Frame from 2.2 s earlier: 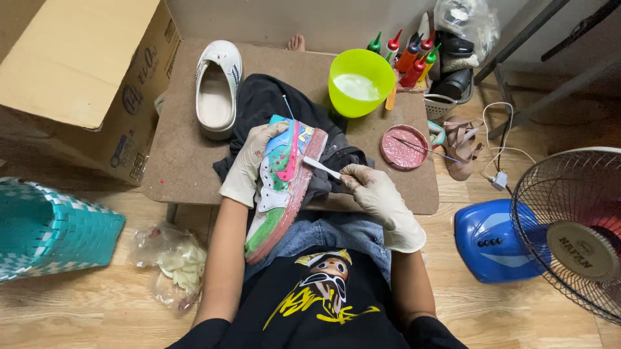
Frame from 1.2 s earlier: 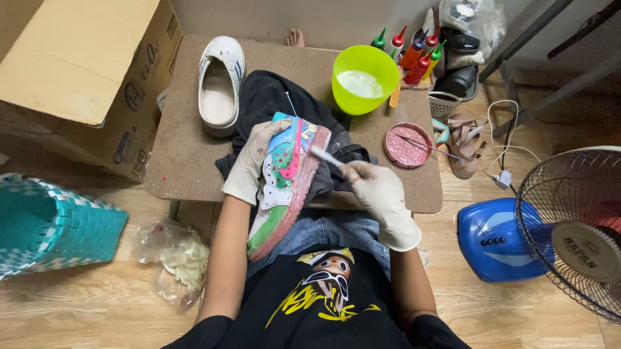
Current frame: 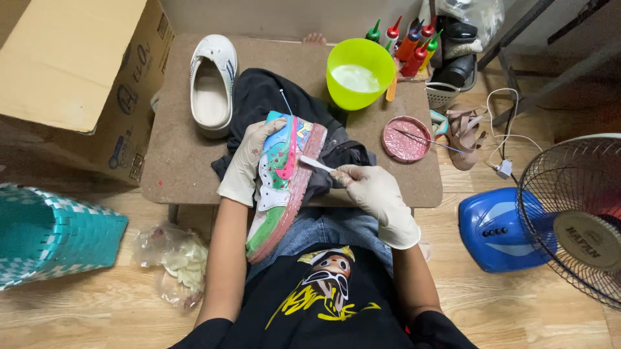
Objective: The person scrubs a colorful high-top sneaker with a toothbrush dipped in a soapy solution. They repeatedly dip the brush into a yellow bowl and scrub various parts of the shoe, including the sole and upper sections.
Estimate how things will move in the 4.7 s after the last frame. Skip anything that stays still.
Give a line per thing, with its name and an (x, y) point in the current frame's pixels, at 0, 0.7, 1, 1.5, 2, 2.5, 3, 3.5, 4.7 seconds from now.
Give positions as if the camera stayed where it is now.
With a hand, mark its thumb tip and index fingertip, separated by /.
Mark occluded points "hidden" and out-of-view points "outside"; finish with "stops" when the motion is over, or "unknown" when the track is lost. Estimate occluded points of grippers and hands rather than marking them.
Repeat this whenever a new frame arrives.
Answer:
colorful high-top sneaker: (282, 181) (282, 181) (283, 181) (283, 183) (284, 182) (282, 172) (286, 149) (284, 153) (281, 146)
white toothbrush: (328, 169) (356, 156) (400, 125) (433, 135) (445, 127) (446, 139) (438, 125) (359, 70) (347, 147)
left hand: (279, 122)/(288, 124) (276, 119)/(286, 122) (278, 119)/(287, 120) (276, 120)/(286, 121) (276, 119)/(286, 121) (270, 105)/(279, 105) (258, 91)/(267, 102) (252, 100)/(263, 109) (243, 104)/(251, 115)
right hand: (335, 170)/(340, 170) (347, 180)/(345, 166) (387, 149)/(383, 151) (413, 141)/(412, 161) (421, 139)/(408, 148) (433, 142)/(424, 168) (419, 140)/(416, 163) (370, 89)/(357, 96) (348, 151)/(359, 163)

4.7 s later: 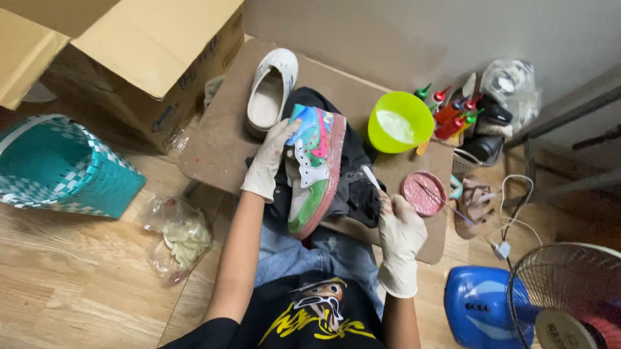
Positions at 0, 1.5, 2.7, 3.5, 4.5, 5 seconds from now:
colorful high-top sneaker: (316, 167) (320, 161) (329, 155) (331, 164) (331, 172) (335, 163)
white toothbrush: (378, 189) (390, 179) (387, 183) (372, 147) (377, 147) (381, 144)
left hand: (297, 119)/(299, 130) (294, 129)/(299, 121) (306, 116)/(320, 113) (319, 117)/(320, 128) (316, 115)/(313, 126) (309, 118)/(318, 129)
right hand: (379, 193)/(385, 206) (397, 182)/(390, 183) (392, 189)/(390, 196) (373, 162)/(374, 171) (377, 159)/(382, 162) (381, 158)/(387, 162)

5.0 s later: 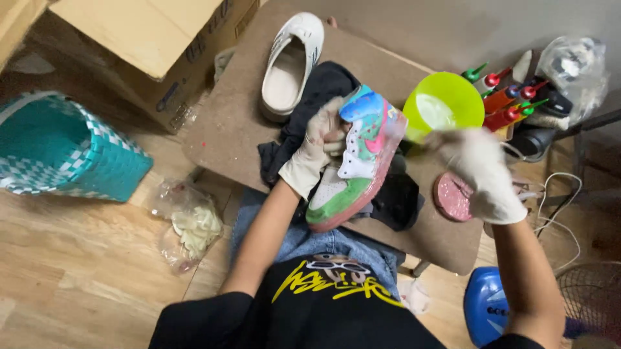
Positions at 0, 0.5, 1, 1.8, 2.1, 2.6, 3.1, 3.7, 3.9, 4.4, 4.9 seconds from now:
white toothbrush: (415, 137) (417, 148) (409, 144) (406, 167) (387, 175) (390, 162) (390, 164) (398, 176) (408, 177) (398, 179) (390, 177)
left hand: (333, 104)/(343, 118) (341, 112)/(331, 122) (335, 122)/(339, 123) (330, 132)/(337, 120) (331, 122)/(333, 120) (329, 126)/(339, 118) (329, 127)/(338, 119) (323, 128)/(336, 117) (326, 126)/(334, 124) (327, 129)/(334, 120) (331, 122)/(335, 121)
right hand: (415, 154)/(421, 157) (423, 163)/(425, 162) (412, 158)/(410, 158) (415, 169)/(414, 170) (401, 168)/(408, 178) (397, 170)/(398, 168) (394, 171)/(405, 150) (397, 190)/(399, 183) (399, 194)/(402, 188) (397, 196)/(395, 191) (403, 197)/(400, 191)

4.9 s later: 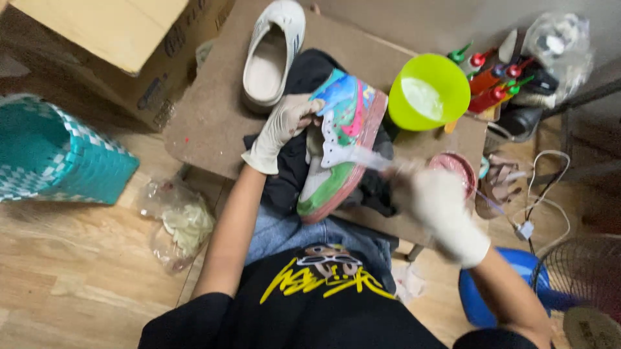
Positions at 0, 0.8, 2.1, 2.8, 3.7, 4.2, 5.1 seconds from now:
white toothbrush: (378, 163) (397, 157) (389, 158) (392, 142) (392, 148) (397, 131) (367, 159)
left hand: (317, 110)/(322, 109) (322, 107)/(320, 116) (322, 105)/(320, 111) (322, 101)/(322, 114) (318, 99)/(314, 117) (322, 106)/(317, 122) (320, 115)/(325, 112)
right hand: (392, 182)/(389, 177) (394, 180)/(398, 175) (398, 172)/(396, 165) (389, 163)/(393, 161) (393, 165)/(393, 160) (392, 150)/(394, 144) (383, 157)/(383, 151)

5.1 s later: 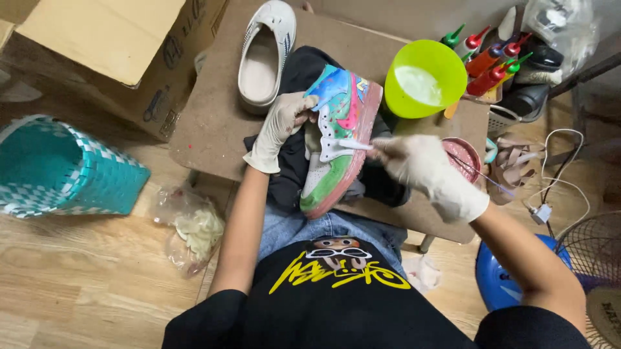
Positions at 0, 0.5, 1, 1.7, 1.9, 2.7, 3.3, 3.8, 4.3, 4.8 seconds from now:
white toothbrush: (367, 147) (380, 160) (373, 172) (363, 192) (363, 191) (351, 206) (371, 190) (373, 179) (385, 164) (352, 207)
left hand: (315, 107)/(320, 104) (314, 96)/(313, 111) (310, 108)/(314, 105) (307, 108)/(318, 94) (307, 102)/(313, 107) (316, 99)/(320, 102) (314, 101)/(319, 99) (312, 105)/(320, 97) (309, 109)/(319, 95) (313, 108)/(324, 89)
right hand: (382, 144)/(382, 138) (391, 157)/(391, 149) (383, 170)/(383, 161) (370, 192)/(371, 195) (367, 194)/(369, 199) (356, 207)/(357, 208) (368, 199)/(368, 198) (367, 192)/(370, 202) (381, 175)/(380, 192) (358, 207)/(359, 207)

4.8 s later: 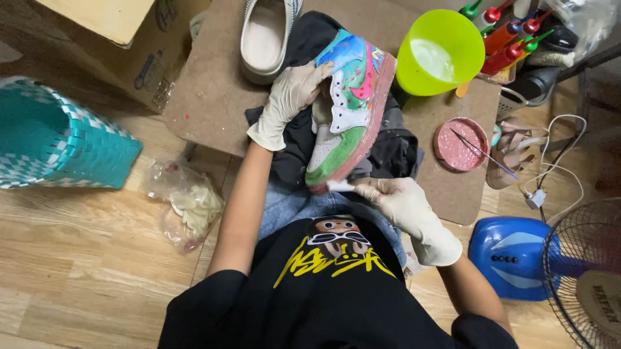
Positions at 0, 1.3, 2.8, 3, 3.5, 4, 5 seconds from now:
white toothbrush: (354, 188) (375, 154) (442, 127) (435, 123) (395, 130) (395, 103) (440, 49)
left hand: (318, 82)/(332, 61) (336, 91)/(323, 100) (319, 77)/(312, 48) (325, 86)/(323, 51) (333, 87)/(344, 65) (329, 82)/(325, 79) (333, 80)/(333, 72)
right hand: (361, 189)/(361, 189) (385, 158)/(394, 157) (451, 141)/(449, 137) (437, 133)/(440, 134) (402, 136)/(398, 142) (398, 112)/(396, 117) (442, 53)/(462, 52)

